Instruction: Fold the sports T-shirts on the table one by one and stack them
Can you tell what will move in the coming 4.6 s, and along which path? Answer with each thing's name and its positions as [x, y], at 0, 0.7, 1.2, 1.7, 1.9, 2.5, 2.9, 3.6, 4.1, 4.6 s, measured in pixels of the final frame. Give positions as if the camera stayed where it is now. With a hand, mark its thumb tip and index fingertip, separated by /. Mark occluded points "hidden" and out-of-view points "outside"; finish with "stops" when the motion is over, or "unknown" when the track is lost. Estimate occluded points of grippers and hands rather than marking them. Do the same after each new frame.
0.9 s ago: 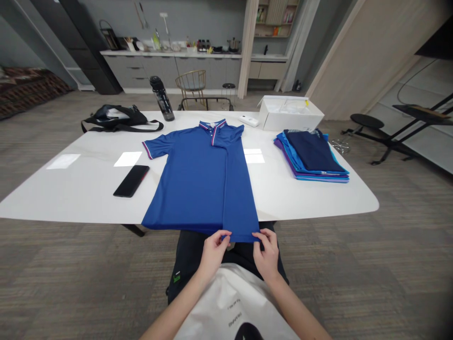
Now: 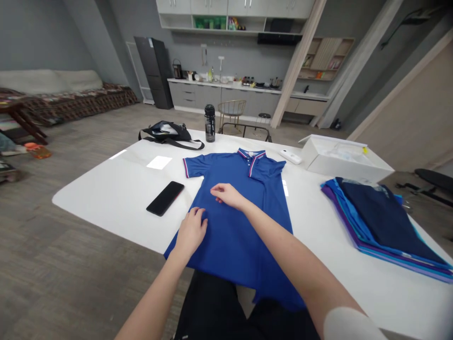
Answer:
blue polo shirt with striped collar: [237, 215] [231, 192] [231, 195] [248, 200] [248, 199] [245, 194] [244, 193] [244, 193] [244, 196] [244, 201]
left hand: [204, 217]/[205, 209] [189, 168]/[185, 167] [205, 157]/[206, 154] [241, 174]/[245, 172] [243, 175]/[248, 173] [228, 155]/[226, 155] [232, 154]/[231, 153] [239, 160]/[241, 156] [240, 167]/[241, 163] [235, 180]/[234, 175]
right hand: [210, 192]/[209, 193] [181, 160]/[190, 159] [210, 142]/[208, 144] [243, 157]/[243, 158] [244, 157]/[245, 157] [249, 154]/[249, 154] [250, 156]/[251, 156] [249, 159]/[253, 154] [248, 173]/[245, 168] [240, 178]/[237, 177]

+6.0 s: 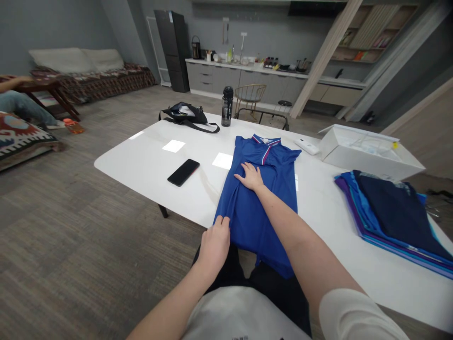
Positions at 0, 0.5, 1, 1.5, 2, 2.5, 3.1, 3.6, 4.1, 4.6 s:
blue polo shirt with striped collar: [258, 194] [258, 193] [260, 193] [262, 192] [263, 196] [263, 196] [265, 200] [267, 200] [272, 200] [276, 193]
left hand: [226, 228]/[227, 226] [230, 245]/[241, 234] [239, 269]/[253, 259] [235, 279]/[245, 278] [226, 253]/[225, 248] [226, 261]/[227, 253] [228, 258]/[227, 252] [223, 258]/[233, 249] [231, 279]/[241, 286] [251, 240]/[242, 234]
right hand: [236, 173]/[242, 165] [237, 195]/[243, 189] [239, 215]/[247, 207] [236, 259]/[237, 261] [241, 264]/[239, 266] [238, 262]/[238, 270] [289, 282]/[285, 279] [297, 294]/[291, 280] [323, 319]/[318, 312] [315, 265]/[303, 263]

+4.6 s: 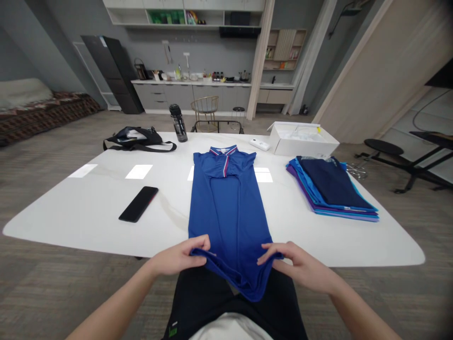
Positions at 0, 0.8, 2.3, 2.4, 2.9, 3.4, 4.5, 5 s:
blue polo shirt with striped collar: [226, 200] [227, 172] [225, 177] [225, 178] [225, 181] [226, 165] [426, 203] [344, 184]
left hand: [208, 260]/[202, 255] [211, 142]/[215, 142] [216, 149]/[207, 142] [215, 152]/[207, 146] [217, 152]/[213, 152] [216, 138]/[212, 134] [421, 142]/[387, 134] [334, 144]/[324, 141]
right hand: [269, 261]/[261, 262] [247, 143]/[244, 144] [234, 148]/[238, 144] [232, 151]/[236, 145] [233, 153]/[236, 151] [241, 138]/[242, 136] outside [367, 145]/[365, 145]

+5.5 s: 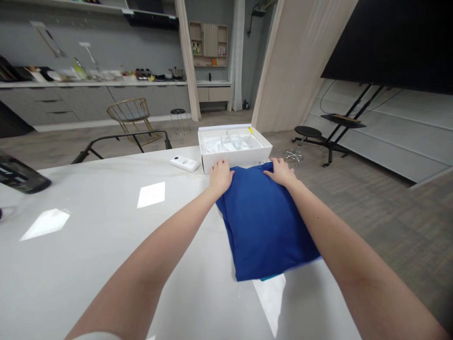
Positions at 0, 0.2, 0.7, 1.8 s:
left hand: [234, 170]/[229, 163] [259, 182]/[264, 171] [259, 181]/[255, 168] [272, 228]/[262, 208]
right hand: [265, 170]/[270, 160] [264, 166]/[261, 159] [267, 176]/[263, 169] [290, 216]/[289, 201]

